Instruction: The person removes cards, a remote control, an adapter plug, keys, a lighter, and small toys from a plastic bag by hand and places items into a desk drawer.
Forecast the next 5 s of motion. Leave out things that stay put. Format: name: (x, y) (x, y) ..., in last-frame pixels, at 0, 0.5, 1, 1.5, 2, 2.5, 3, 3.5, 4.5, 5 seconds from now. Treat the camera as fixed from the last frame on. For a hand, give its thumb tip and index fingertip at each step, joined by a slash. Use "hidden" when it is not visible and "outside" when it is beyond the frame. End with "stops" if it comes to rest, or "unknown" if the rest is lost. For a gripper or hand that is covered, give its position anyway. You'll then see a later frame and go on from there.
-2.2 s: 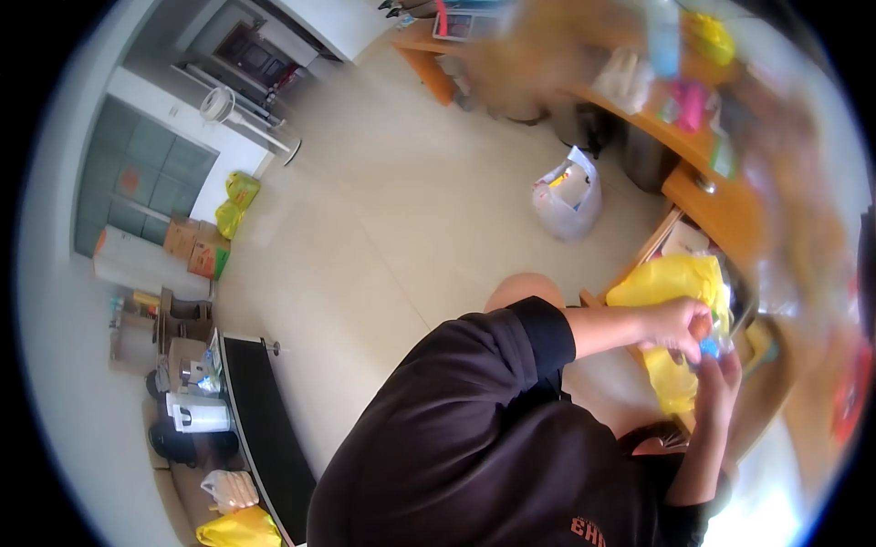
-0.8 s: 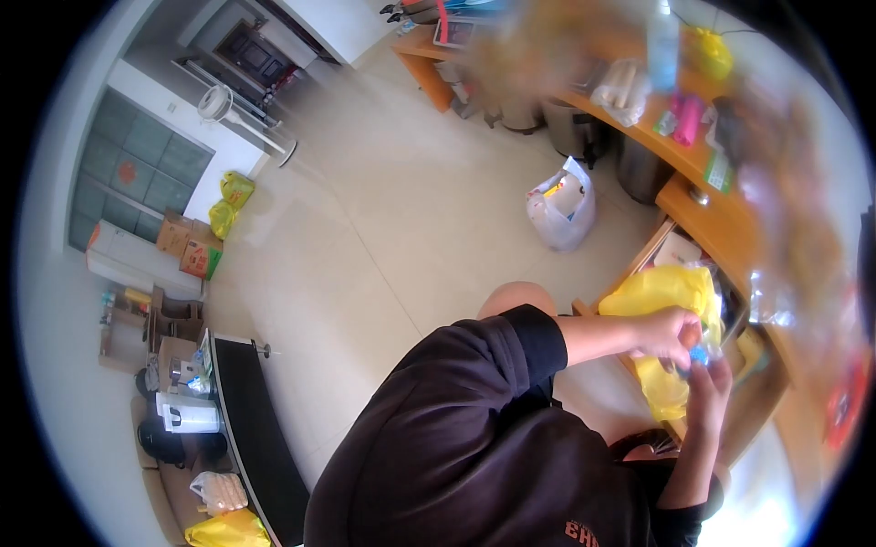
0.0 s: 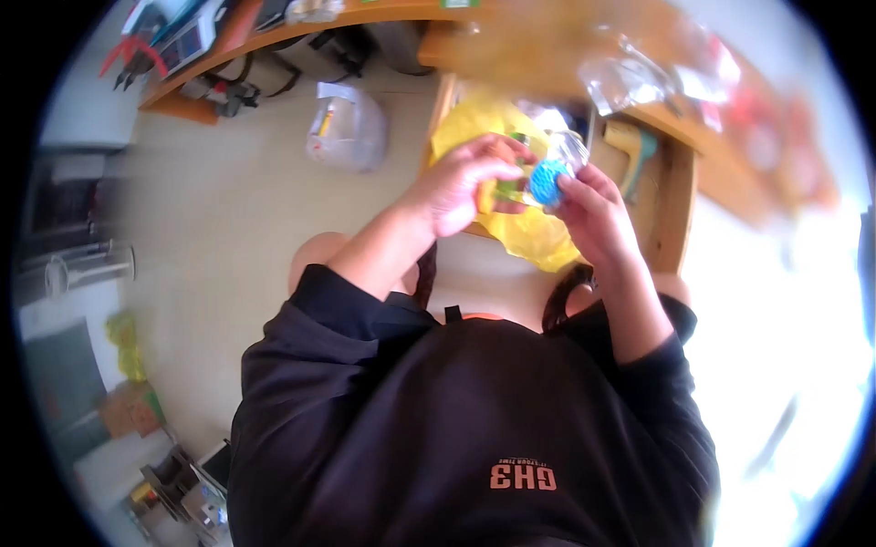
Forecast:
yellow plastic bag: (495, 150) (535, 209) (528, 209) (521, 148) (479, 150) (498, 150) (510, 136) (522, 150) (533, 196) (522, 184)
blue spiky ball in clear wrapper: (549, 182) (565, 173) (540, 178) (546, 183) (545, 192) (548, 189) (548, 194) (553, 205) (601, 175) hidden
small orange ball: (498, 155) (494, 146) (509, 155) (521, 174) (522, 182) (527, 189) (528, 172) (549, 185) hidden hidden
green lighter: (519, 164) (523, 161) (533, 164) (545, 160) (545, 159) (546, 159) (547, 159) (546, 162) hidden hidden
left hand: (515, 165)/(523, 155) (491, 148)/(528, 139) (507, 160)/(531, 151) (527, 185)/(536, 170) (535, 203)/(541, 169) (541, 212)/(552, 157) (537, 193)/(541, 160) (544, 210)/(549, 152) (360, 166)/(405, 97) (349, 178)/(403, 107)
right hand: (567, 175)/(554, 162) (584, 172)/(577, 160) (556, 182)/(551, 165) (535, 194)/(540, 166) (551, 188)/(545, 157) (540, 198)/(546, 160) (563, 184)/(550, 154) (564, 194)/(555, 155) (628, 154)/(608, 150) (580, 124)/(576, 125)

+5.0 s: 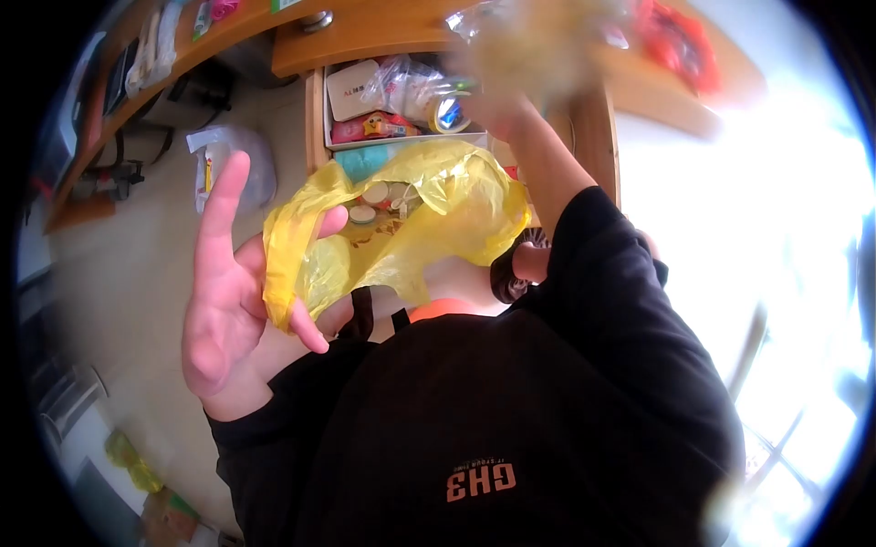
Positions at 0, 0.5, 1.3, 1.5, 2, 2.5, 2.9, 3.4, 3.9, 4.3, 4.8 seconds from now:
yellow plastic bag: (411, 219) (384, 251) (343, 273) (344, 268) (356, 256) (369, 260) (375, 259) (377, 244) (406, 250) (410, 217) (445, 166)
red lighter: (374, 205) (374, 205) (374, 205) (374, 205) (374, 205) (374, 205) (374, 205) (378, 194) (387, 172) (432, 195) (570, 113)
keys with purple tag: hidden hidden hidden hidden hidden hidden hidden hidden hidden (471, 212) (553, 167)
left hand: (189, 368)/(243, 164) (180, 370)/(232, 156) (195, 373)/(233, 169) (188, 374)/(234, 167) (212, 336)/(249, 146) (221, 341)/(260, 149) (237, 336)/(270, 149) (249, 319)/(277, 143) (240, 295)/(289, 130) (385, 253)/(360, 162) (419, 227)/(414, 214)
right hand: (469, 82)/(464, 83) (536, 104)/(514, 88) (367, 200)/(361, 189) (370, 208)/(350, 198) (375, 211)/(365, 204) (392, 192)/(393, 186) (397, 196)/(396, 180) (381, 189)/(385, 182) (410, 184)/(398, 165) (438, 207)/(425, 175) (543, 127)/(541, 124)

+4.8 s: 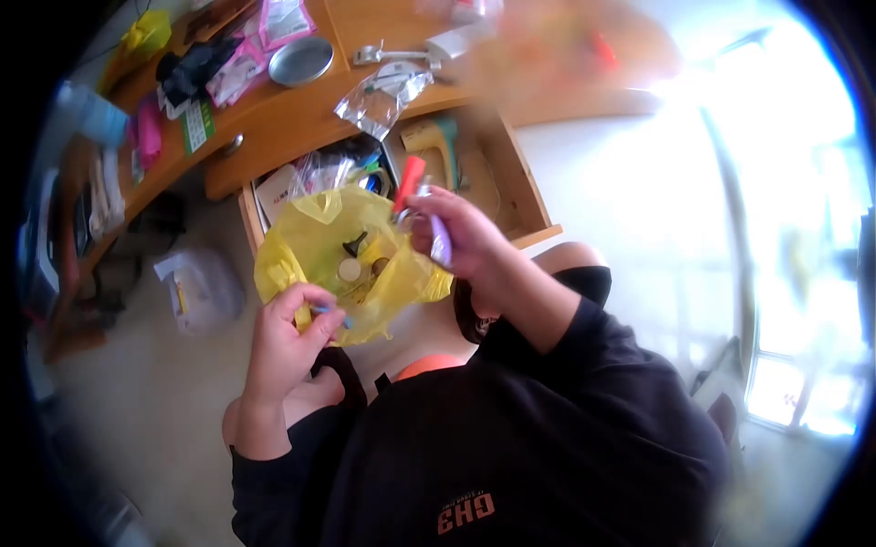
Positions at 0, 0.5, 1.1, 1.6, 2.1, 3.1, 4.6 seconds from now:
yellow plastic bag: (342, 260) (358, 253) (313, 268) (368, 282) (371, 257) (345, 312) (271, 284)
red lighter: (408, 186) (347, 249) (256, 365) (340, 344) (388, 315) (327, 439) (217, 428)
keys with purple tag: (434, 226) (416, 241) (391, 263) (467, 271) (477, 249) (406, 191) hidden
left hand: (337, 314)/(330, 305) (340, 306)/(335, 305) (339, 253)/(342, 228) (342, 250)/(346, 236) (348, 257)/(351, 242) (341, 452)/(356, 438) (298, 307)/(305, 280)
right hand: (413, 195)/(413, 192) (572, 16)/(565, 16) (355, 261)/(346, 239) (454, 229)/(440, 227) (431, 206)/(414, 187) (404, 179)/(407, 183) (325, 324)/(303, 273)

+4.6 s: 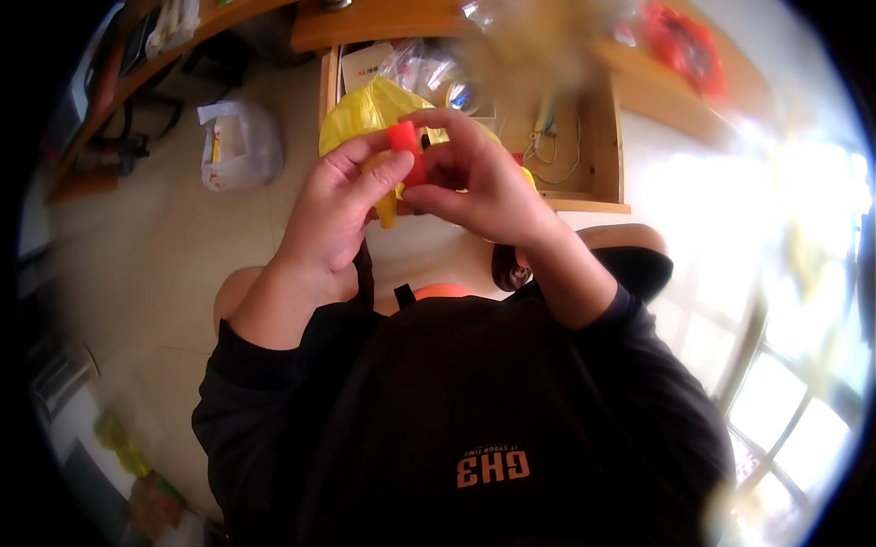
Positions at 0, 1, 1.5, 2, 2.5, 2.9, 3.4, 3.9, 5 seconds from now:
yellow plastic bag: (372, 120) (408, 174) (421, 195) (411, 178) (433, 178) (406, 162) (398, 178) (411, 173) (407, 163)
dark round object: hidden (446, 171) (446, 171) (492, 161) (557, 151) hidden hidden hidden hidden
black and white adapter plug: hidden (426, 144) (426, 144) (426, 144) (426, 144) (426, 144) (426, 144) (428, 142) (515, 142)
left hand: (399, 155)/(413, 133) (318, 171)/(336, 101) (291, 221)/(340, 95) (283, 198)/(333, 91) (296, 226)/(354, 119) (351, 308)/(426, 217) (255, 222)/(345, 121) (264, 174)/(347, 79) (404, 271)/(422, 207)
right hand: (420, 187)/(416, 124) (506, 91)/(486, 82) (456, 163)/(446, 148) (444, 153)/(440, 147) (553, 136)/(531, 119) (444, 91)/(434, 85) (493, 65)/(465, 61) (436, 159)/(428, 151) (522, 159)/(491, 127)

